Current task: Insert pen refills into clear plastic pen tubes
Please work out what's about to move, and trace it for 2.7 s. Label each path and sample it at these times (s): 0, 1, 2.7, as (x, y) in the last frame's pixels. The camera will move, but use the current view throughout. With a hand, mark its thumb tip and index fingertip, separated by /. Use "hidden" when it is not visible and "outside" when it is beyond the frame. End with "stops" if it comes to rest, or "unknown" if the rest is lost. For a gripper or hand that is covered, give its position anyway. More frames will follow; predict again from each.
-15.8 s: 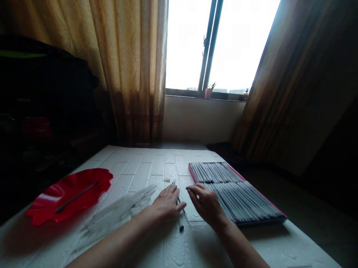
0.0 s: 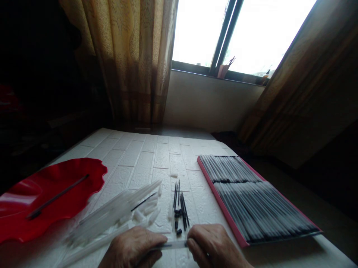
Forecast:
clear plastic pen tube with black refill: (171, 244) (166, 235) hidden
left hand: (159, 251)/(169, 244) (154, 241)/(157, 235) unknown
right hand: (189, 238)/(192, 252) (194, 232)/(195, 239) (172, 220)/(170, 211)

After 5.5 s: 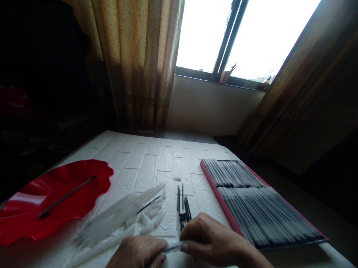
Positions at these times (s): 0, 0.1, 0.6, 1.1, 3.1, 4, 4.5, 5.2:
clear plastic pen tube with black refill: (172, 247) (172, 246) (170, 244) (170, 244) (228, 170) (224, 169) hidden hidden
right hand: (184, 250)/(184, 259) (182, 249)/(183, 256) (180, 247)/(183, 255) (180, 249)/(183, 257) (226, 170)/(223, 164) (221, 169)/(222, 166) (224, 167)/(225, 166) (189, 210)/(180, 209)

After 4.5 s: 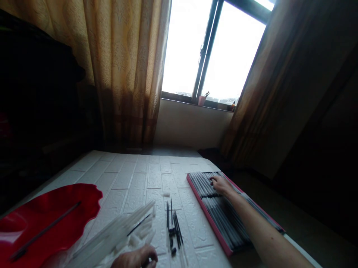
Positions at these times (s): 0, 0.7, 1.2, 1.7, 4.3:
right hand: (208, 179)/(208, 178) (177, 223)/(170, 224) (180, 224)/(172, 225) (182, 225)/(175, 225) (175, 240)/(173, 246)

